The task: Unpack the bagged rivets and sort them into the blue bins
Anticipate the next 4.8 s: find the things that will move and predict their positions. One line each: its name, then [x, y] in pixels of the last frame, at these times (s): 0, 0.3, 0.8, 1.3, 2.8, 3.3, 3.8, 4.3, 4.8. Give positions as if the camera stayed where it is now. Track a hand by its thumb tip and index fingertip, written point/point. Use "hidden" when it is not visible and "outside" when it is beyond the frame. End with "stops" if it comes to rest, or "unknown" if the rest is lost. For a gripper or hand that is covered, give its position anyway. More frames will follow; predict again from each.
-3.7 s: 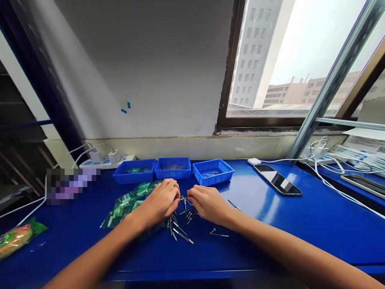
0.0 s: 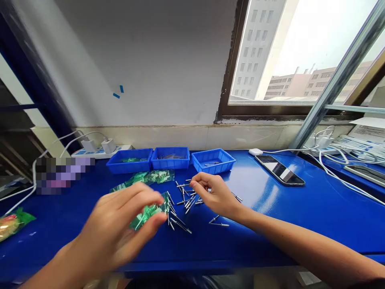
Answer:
silver rivet: [189, 181] [188, 183] [188, 182] [205, 167] hidden hidden hidden hidden hidden
silver rivet: hidden hidden hidden hidden hidden hidden [179, 187] [186, 184] [207, 167]
left hand: [159, 210]/[160, 199] [180, 187]/[181, 186] [180, 179]/[181, 181] [180, 181]/[185, 180] [184, 183]/[183, 184] [180, 181]/[178, 184] [173, 187]/[172, 189] [178, 185]/[180, 185] [170, 218]/[176, 204]
right hand: [191, 184]/[191, 191] [193, 184]/[192, 190] [196, 177]/[194, 180] [208, 165]/[207, 165] [198, 180]/[197, 184] [198, 182]/[197, 186] [201, 175]/[200, 170] [195, 185]/[195, 190] [211, 166]/[212, 164]

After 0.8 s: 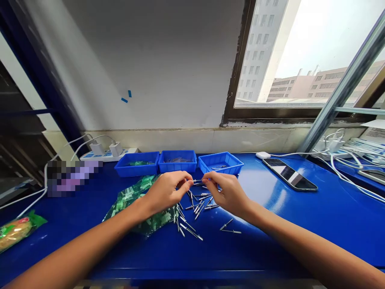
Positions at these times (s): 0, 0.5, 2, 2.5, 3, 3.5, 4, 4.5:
silver rivet: [198, 181] [213, 166] hidden hidden hidden hidden hidden hidden
silver rivet: hidden hidden hidden hidden [187, 187] [195, 184] [215, 167] hidden
left hand: [190, 178]/[190, 181] [188, 181]/[193, 180] [192, 182]/[192, 183] [188, 181]/[187, 183] [182, 186]/[180, 188] [187, 185]/[189, 184] [180, 217]/[185, 203] [173, 201]/[182, 205]
right hand: [206, 177]/[203, 180] [216, 164]/[215, 164] [207, 179]/[206, 184] [207, 181]/[206, 186] [210, 174]/[209, 169] [204, 184]/[204, 189] [220, 165]/[220, 163] [205, 188]/[202, 186]

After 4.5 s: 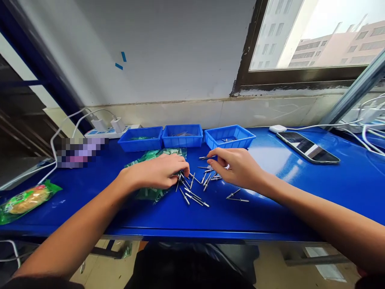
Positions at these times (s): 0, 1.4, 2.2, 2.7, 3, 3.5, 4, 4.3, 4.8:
silver rivet: hidden hidden hidden hidden hidden [205, 165] [202, 157] [200, 157] [224, 128]
left hand: [177, 175]/[187, 179] [187, 194]/[190, 186] [190, 183]/[192, 168] [197, 174]/[196, 162] [198, 163]/[198, 152] [200, 163]/[199, 164] [196, 159]/[194, 160] [192, 156]/[191, 160] [192, 159]/[195, 161]
right hand: [211, 162]/[208, 161] [228, 169]/[230, 174] [236, 162]/[236, 164] [226, 159]/[229, 165] [218, 158]/[220, 163] [213, 164]/[213, 170] [207, 158]/[208, 167] [203, 159]/[202, 160] [227, 133]/[232, 125]

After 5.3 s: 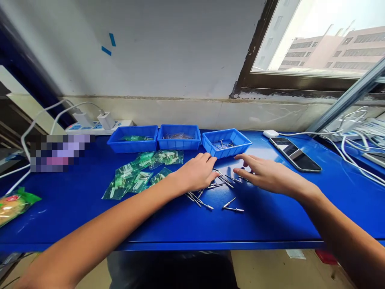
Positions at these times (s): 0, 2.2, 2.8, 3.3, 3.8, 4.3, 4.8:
silver rivet: hidden hidden hidden [193, 173] [195, 170] [198, 166] [201, 162]
left hand: [217, 174]/[216, 163] [182, 247]/[192, 244] [179, 175]/[178, 176] [180, 177]/[186, 177] [185, 168]/[189, 169] [193, 170]/[197, 167] [197, 170]/[196, 164]
right hand: [235, 172]/[235, 163] [180, 188]/[181, 189] [187, 185]/[189, 188] [203, 175]/[199, 176] [197, 176]/[195, 172] [204, 167]/[202, 169] [208, 162]/[207, 166]

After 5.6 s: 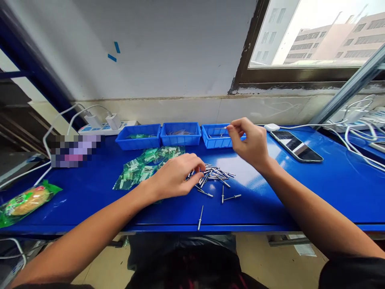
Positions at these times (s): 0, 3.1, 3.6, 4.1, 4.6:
right hand: [228, 130]/[226, 131] [216, 142]/[212, 138] [209, 157]/[205, 155] [208, 166]/[205, 166] [201, 164]/[201, 164]

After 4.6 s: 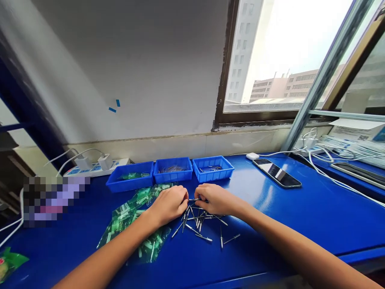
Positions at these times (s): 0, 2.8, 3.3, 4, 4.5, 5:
silver rivet: [192, 200] hidden hidden [196, 197] [197, 191] [207, 175]
right hand: [199, 202]/[199, 202] [204, 209]/[209, 215] [203, 208]/[208, 213] [202, 194]/[200, 199] [203, 188]/[204, 193] [211, 176]/[213, 182]

